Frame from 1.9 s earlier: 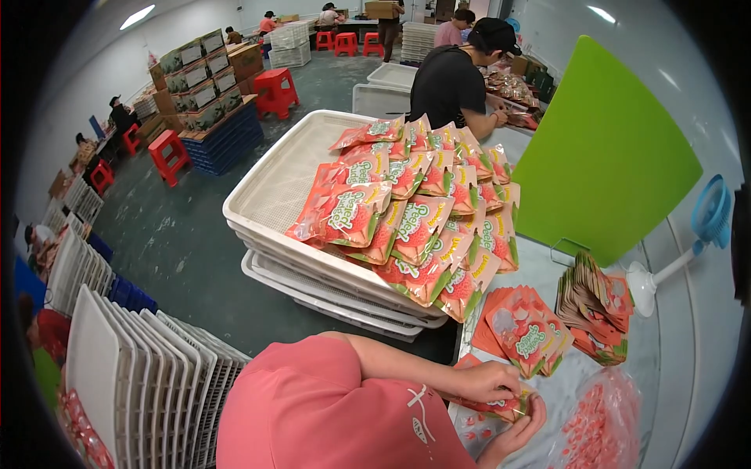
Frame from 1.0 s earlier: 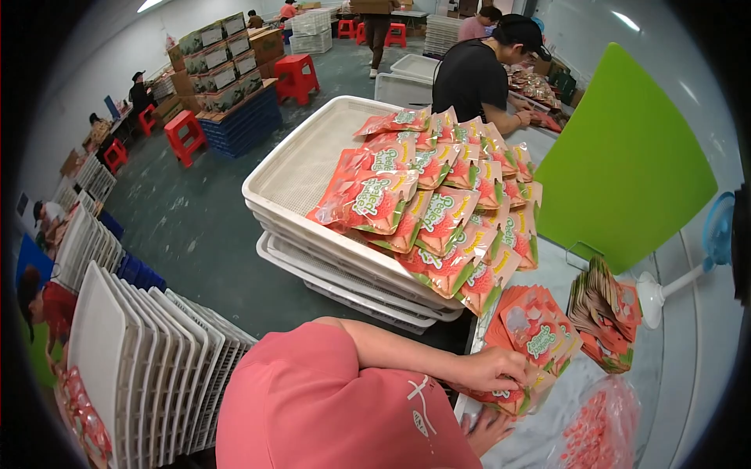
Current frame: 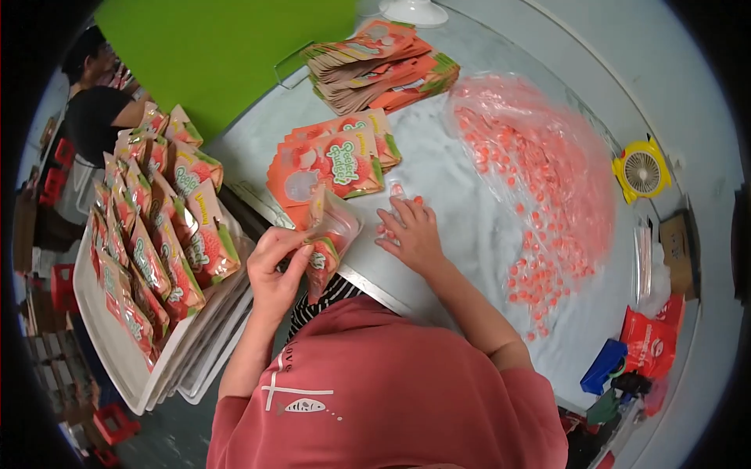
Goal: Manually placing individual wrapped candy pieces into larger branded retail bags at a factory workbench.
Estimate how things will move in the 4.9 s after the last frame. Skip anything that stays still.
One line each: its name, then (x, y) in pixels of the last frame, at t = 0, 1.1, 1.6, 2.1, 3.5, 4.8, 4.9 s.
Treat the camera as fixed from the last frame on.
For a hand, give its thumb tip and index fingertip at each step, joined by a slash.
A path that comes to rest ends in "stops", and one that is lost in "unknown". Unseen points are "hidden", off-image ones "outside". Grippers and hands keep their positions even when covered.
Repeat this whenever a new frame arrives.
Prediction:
orange Peeled Fudge pouch: (325, 244) (382, 246) (385, 240) (357, 231) (364, 260) (384, 278) (382, 278)
handful of wrapped red candies: (394, 225) (419, 212) (414, 217) (371, 221) hidden hidden hidden
left hand: (309, 249)/(309, 235) (374, 238)/(377, 227) (376, 239)/(380, 229) (331, 243)/(331, 228) (391, 261)/(392, 253) (381, 258)/(393, 241) (379, 259)/(389, 243)
right hand: (381, 243)/(383, 211) (422, 201)/(424, 186) (413, 204)/(415, 190) (412, 204)/(418, 180) (405, 262)/(406, 250) (407, 294)/(393, 281) (423, 291)/(391, 276)

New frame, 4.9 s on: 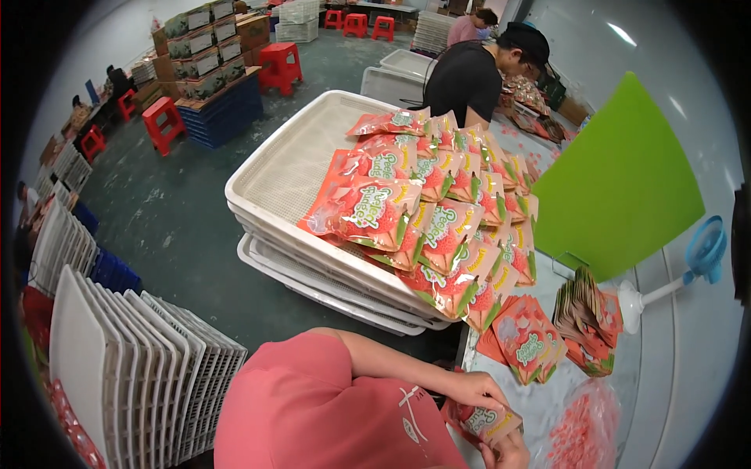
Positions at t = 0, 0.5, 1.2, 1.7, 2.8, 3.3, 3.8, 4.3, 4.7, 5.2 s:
orange Peeled Fudge pouch: (483, 419) (478, 407) (485, 423) (479, 422) (470, 424) (468, 426) (472, 424) (470, 429) (473, 424) (481, 431)
left hand: (497, 411)/(506, 410) (484, 393)/(491, 397) (489, 399)/(501, 402) (483, 406)/(493, 409) (479, 412)/(491, 420) (480, 418)/(491, 423) (481, 402)/(482, 403) (480, 424)/(481, 424) (489, 404)/(485, 405) (501, 392)/(494, 407)
right hand: (488, 448)/(495, 425) (475, 445)/(487, 428) (478, 446)/(492, 439) (482, 447)/(499, 431) (465, 450)/(477, 435) (454, 449)/(467, 433) (488, 440)/(495, 441) (484, 434)/(487, 439) (485, 445)/(489, 448) (512, 447)/(502, 445)

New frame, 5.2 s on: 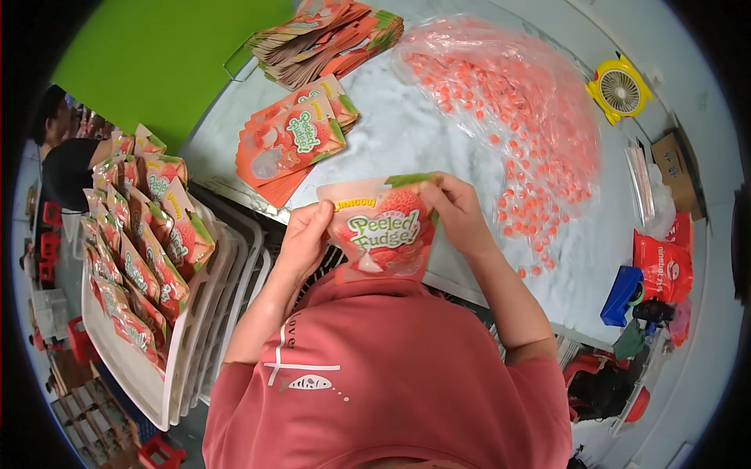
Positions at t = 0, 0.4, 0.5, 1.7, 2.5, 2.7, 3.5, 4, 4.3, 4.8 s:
orange Peeled Fudge pouch: (380, 230) (388, 197) (390, 195) (109, 310) (92, 286) (94, 219) stops
orange Peeled Fudge pouch: (291, 142) (291, 142) (291, 142) (291, 142) (286, 145) (297, 143) (347, 217) (349, 179) (343, 175) (343, 178)
left hand: (323, 204)/(346, 212) (355, 230)/(359, 215) (350, 225)/(356, 220) (105, 329)/(104, 324) (92, 317)/(89, 312) (85, 287)/(78, 273) (359, 198)/(354, 204) (367, 210)/(360, 220) (376, 201)/(371, 214) (387, 209)/(379, 213)
right hand: (417, 194)/(412, 204) (445, 149)/(423, 153) (448, 151)/(431, 153) (405, 192)/(402, 199) (335, 137)/(348, 128) (343, 141)/(349, 144) (383, 207)/(387, 220) (389, 203)/(392, 194) (390, 217)/(384, 207) (401, 205)/(394, 201)

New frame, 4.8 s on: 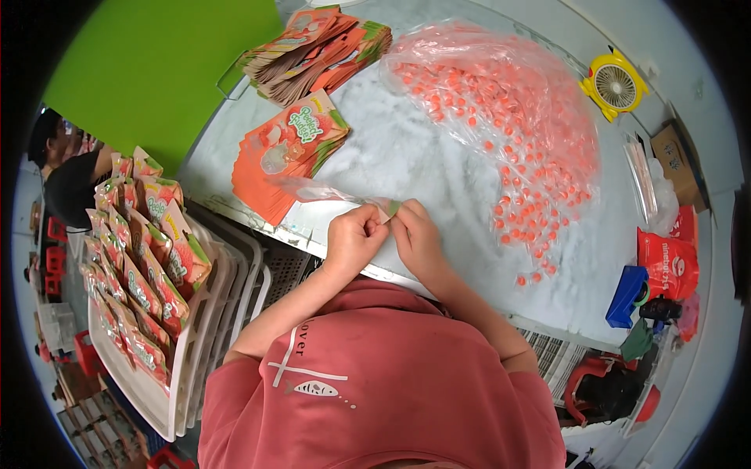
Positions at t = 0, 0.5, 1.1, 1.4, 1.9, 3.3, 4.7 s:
orange Peeled Fudge pouch: (334, 195) (355, 185) (365, 188) (364, 199) (365, 256) (345, 262) (317, 252)
cluster of wrapped red candies: hidden hidden hidden hidden hidden (473, 199) (409, 216)
left hand: (382, 224)/(374, 227) (394, 236)/(385, 240) (397, 240)/(389, 242) (398, 245)/(394, 240) (381, 286)/(395, 229) (335, 249)/(337, 245) (299, 240)/(299, 237)
right hand: (396, 218)/(388, 214) (390, 226)/(376, 216) (379, 206)/(372, 184) (391, 203)/(379, 192) (382, 264)/(367, 244) (451, 218)/(457, 196) (433, 244)/(436, 229)

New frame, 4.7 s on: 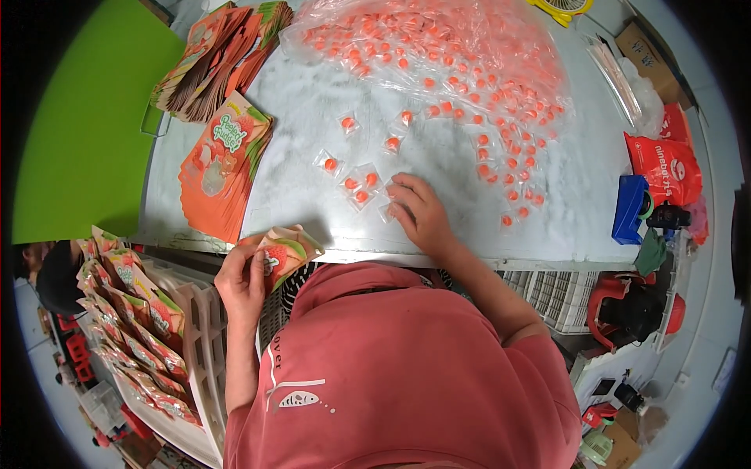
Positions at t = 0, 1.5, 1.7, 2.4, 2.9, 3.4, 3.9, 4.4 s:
orange Peeled Fudge pouch: (282, 256) (270, 257) (270, 257) (265, 262) (268, 259) stops
cluster of wrapped red candies: (361, 186) (360, 210) (359, 209) (328, 186) stops
handful of wrapped red candies: hidden hidden hidden hidden hidden hidden (480, 120) (461, 145)
left hand: (257, 253)/(256, 250) (247, 253)/(246, 253) (246, 254)/(245, 253) (241, 258)/(240, 257) (243, 255)/(242, 253) stops
right hand: (397, 208)/(394, 191) (408, 210)/(390, 192) (389, 222)/(382, 194) (415, 136)/(410, 116) (424, 135)/(418, 113) (350, 148)/(359, 115) (433, 123)/(439, 104) (456, 118)/(453, 104)

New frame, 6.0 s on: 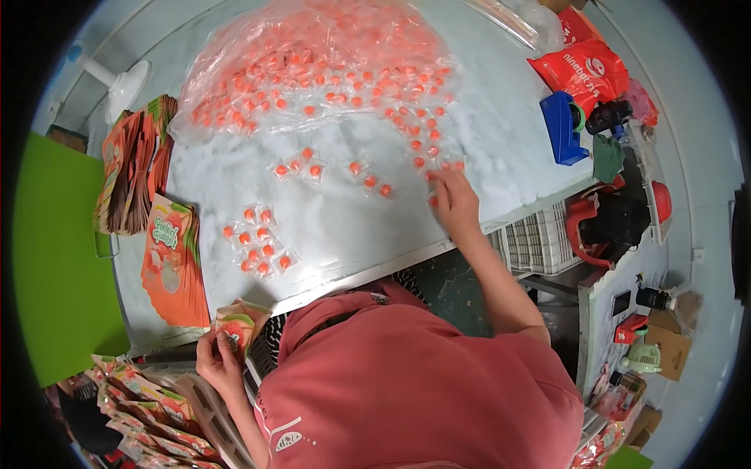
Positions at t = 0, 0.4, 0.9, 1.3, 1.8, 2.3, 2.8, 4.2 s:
orange Peeled Fudge pouch: (237, 328) (236, 328) (239, 332) (238, 335) (240, 332) (238, 329) (236, 297) (225, 286)
handful of wrapped red candies: (329, 171) (329, 171) (300, 168) (290, 182) (281, 187) (275, 201) (244, 208) hidden
left hand: (218, 333)/(219, 335) (217, 333)/(219, 335) (216, 339)/(216, 337) (218, 341)/(217, 339) (219, 336)/(219, 335) (217, 337)/(216, 335) (221, 305)/(217, 301) (213, 275)/(203, 266)
right hand: (441, 182)/(434, 170) (390, 201)/(387, 179) (304, 203)/(293, 156) (301, 210)/(283, 181) (315, 231)/(283, 196) (301, 217)/(286, 202) (260, 187)/(261, 188) (205, 247)/(192, 236)

